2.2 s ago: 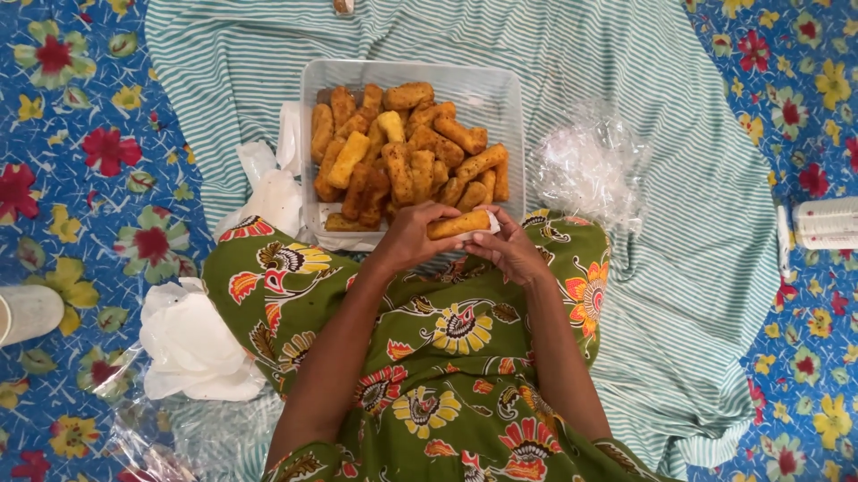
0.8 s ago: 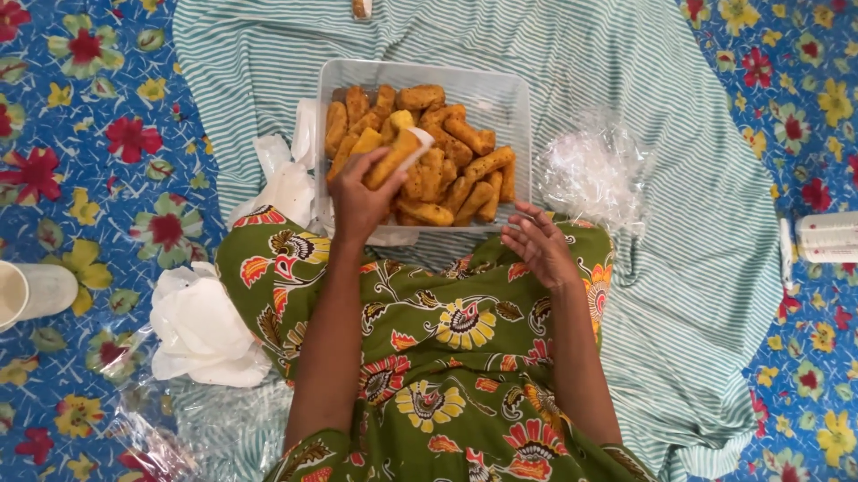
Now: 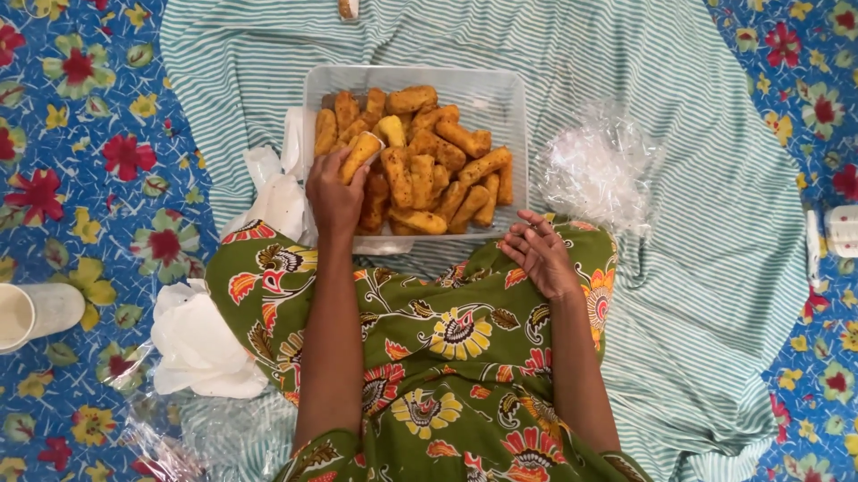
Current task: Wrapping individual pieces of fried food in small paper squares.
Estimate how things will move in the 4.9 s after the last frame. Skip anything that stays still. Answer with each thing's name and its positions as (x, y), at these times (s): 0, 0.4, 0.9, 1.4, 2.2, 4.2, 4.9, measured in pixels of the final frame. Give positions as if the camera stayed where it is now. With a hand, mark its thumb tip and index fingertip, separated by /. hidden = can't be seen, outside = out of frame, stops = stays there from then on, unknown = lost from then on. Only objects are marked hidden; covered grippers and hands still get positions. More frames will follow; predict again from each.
left hand: (367, 169)/(349, 150) (368, 167)/(351, 148) (369, 167)/(351, 150) (373, 171)/(351, 154) (359, 157)/(343, 156) (412, 188)/(458, 162) (449, 217)/(489, 204)
right hand: (529, 231)/(522, 211) (528, 229)/(522, 209) (528, 229)/(522, 210) (528, 232)/(525, 213) (532, 228)/(523, 218) (425, 218)/(450, 166) (573, 204)/(635, 179)

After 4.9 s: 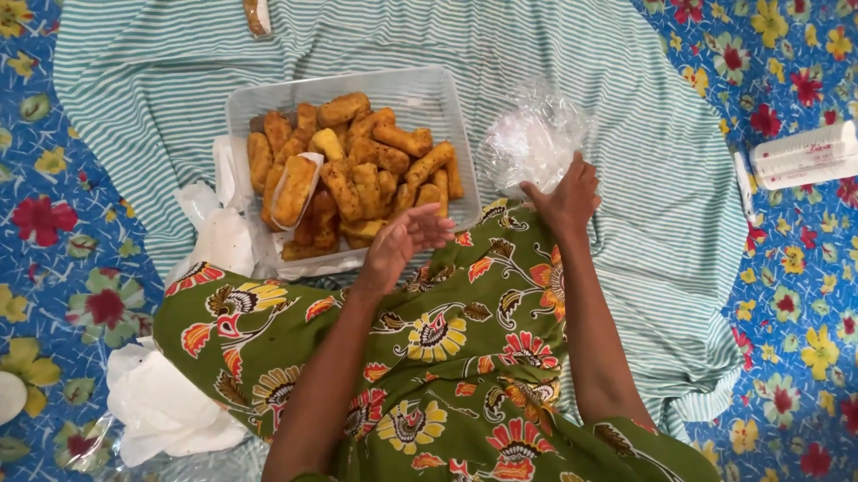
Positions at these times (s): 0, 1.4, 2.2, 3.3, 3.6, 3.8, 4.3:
small clear plastic bag: hidden (447, 220) (439, 185) (443, 206) (441, 212) stops
left hand: (398, 229)/(438, 206) (392, 206)/(399, 202) (387, 209)/(386, 201) (405, 211)/(399, 200) (402, 214)/(399, 204) (401, 215)/(397, 206) (400, 216)/(397, 211)
right hand: (523, 186)/(576, 152) (472, 240)/(486, 208) (448, 225)/(454, 191) (492, 184)/(497, 178) (491, 186)/(488, 180) (492, 187)/(489, 186) (503, 185)/(494, 186)

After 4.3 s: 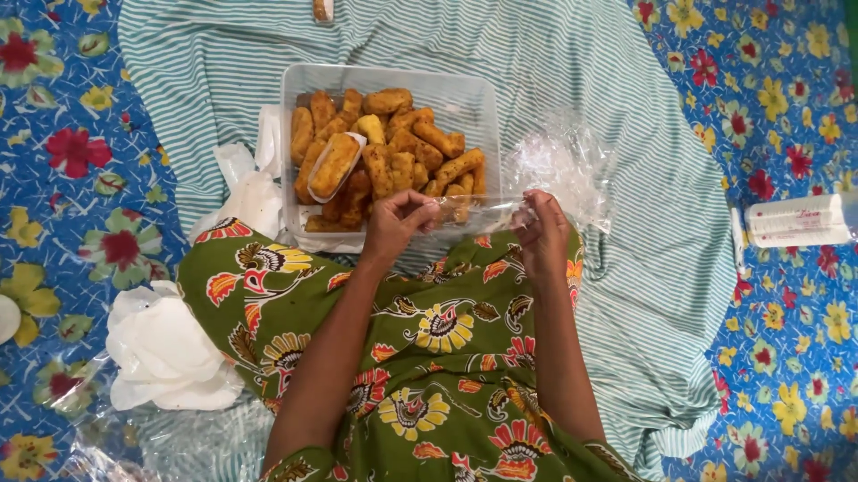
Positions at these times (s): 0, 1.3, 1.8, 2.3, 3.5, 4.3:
small clear plastic bag: (480, 213) (479, 206) (480, 194) (479, 195) (479, 216) (491, 211)
left hand: (437, 209)/(434, 203) (432, 198)/(433, 202) (434, 194)/(434, 195) (444, 208)/(439, 201) (466, 229)/(466, 205) (440, 202)/(439, 192)
right hand: (541, 194)/(531, 195) (532, 201)/(531, 202) (521, 225)/(512, 192) (518, 203)/(510, 174) (513, 190)/(500, 172) (519, 184)/(504, 170)

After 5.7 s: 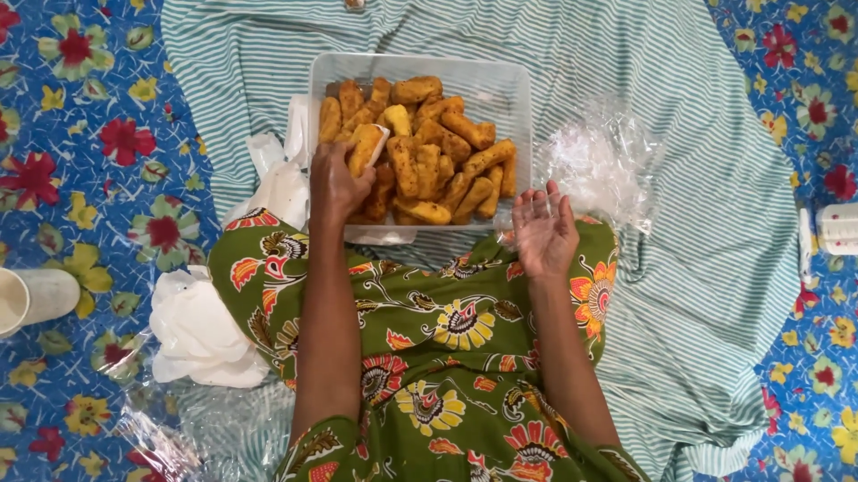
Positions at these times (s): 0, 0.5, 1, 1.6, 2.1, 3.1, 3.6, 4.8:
fried snack piece on white paper liner: (363, 150) (373, 159) (467, 232) (470, 220) (485, 221) (506, 219) (508, 213) (488, 215)
small clear plastic bag: (536, 224) (550, 213) (541, 211) (532, 208) (530, 211) (515, 217) (511, 212) (489, 220)
left hand: (369, 172)/(352, 148) (385, 184)/(367, 159) (466, 249)/(467, 217) (473, 239)/(470, 207) (486, 237)/(480, 206) (480, 246)/(480, 216) (477, 239)/(475, 218) (469, 254)/(463, 239)
right hand: (569, 195)/(553, 183) (584, 186)/(568, 172) (579, 178)/(563, 163) (569, 182)/(553, 166) (566, 187)/(544, 163) (540, 194)/(535, 171) (511, 204)/(506, 185) (486, 234)/(488, 172)

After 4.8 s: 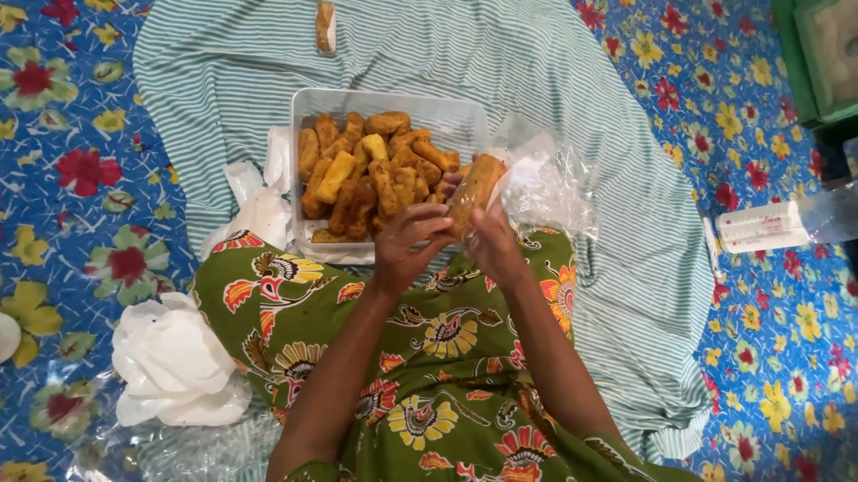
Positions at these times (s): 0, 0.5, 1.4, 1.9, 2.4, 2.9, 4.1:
fried snack piece on white paper liner: (473, 195) (473, 197) (472, 200) (465, 196) (463, 192) (487, 188) (458, 234)
small clear plastic bag: (473, 201) (473, 202) (469, 209) (462, 207) (458, 205) (485, 202) (466, 235)
left hand: (456, 235)/(452, 219) (452, 230)/(450, 222) (449, 225)/(442, 223) (441, 222)/(429, 229) (437, 218)/(425, 229) (457, 240)/(442, 244) (432, 217)/(434, 218)
right hand: (475, 210)/(467, 162) (513, 168)/(490, 150) (474, 186)/(472, 169) (452, 195)/(451, 184) (443, 212)/(448, 199) (473, 209)/(474, 201) (477, 247)/(467, 226)

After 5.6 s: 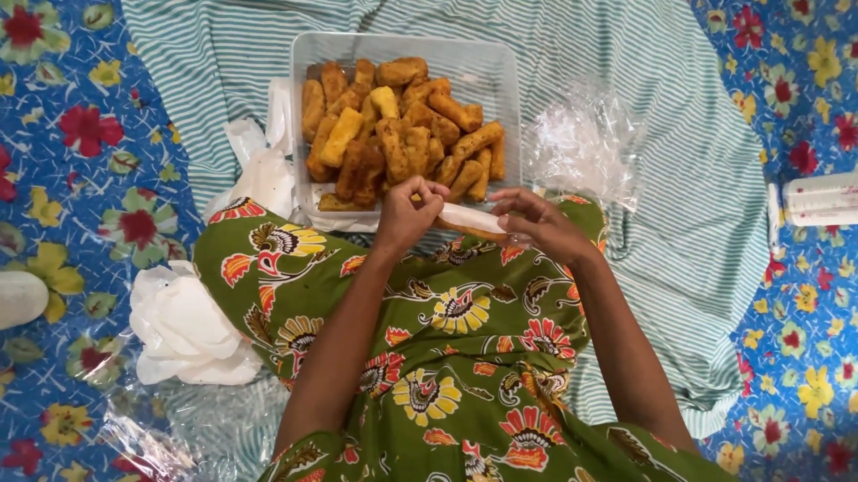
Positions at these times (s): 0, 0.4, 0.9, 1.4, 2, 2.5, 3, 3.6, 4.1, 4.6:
fried snack piece on white paper liner: (472, 222) (472, 222) (475, 215) (460, 210) (469, 232) (469, 213) (522, 157) (523, 165) (531, 174) (532, 177)
small clear plastic bag: (483, 225) (483, 226) (483, 221) (475, 222) (477, 245) (471, 226) (515, 166) (513, 171) (521, 178) (521, 182)
left hand: (440, 199)/(431, 207) (439, 200)/(442, 190) (463, 236)/(468, 179) (453, 225)/(448, 193) (466, 247)/(469, 211) (462, 204)/(455, 167) (448, 186)/(449, 165) (455, 199)/(454, 177) (462, 206)/(455, 176) (468, 219)/(461, 178)
right hand: (503, 221)/(503, 212) (510, 224)/(499, 215) (511, 219)/(494, 208) (514, 222)/(501, 224) (481, 238)/(468, 192) (462, 239)/(459, 214) (524, 166)/(508, 150) (505, 207)/(514, 156) (508, 213)/(531, 163) (508, 214)/(531, 163)

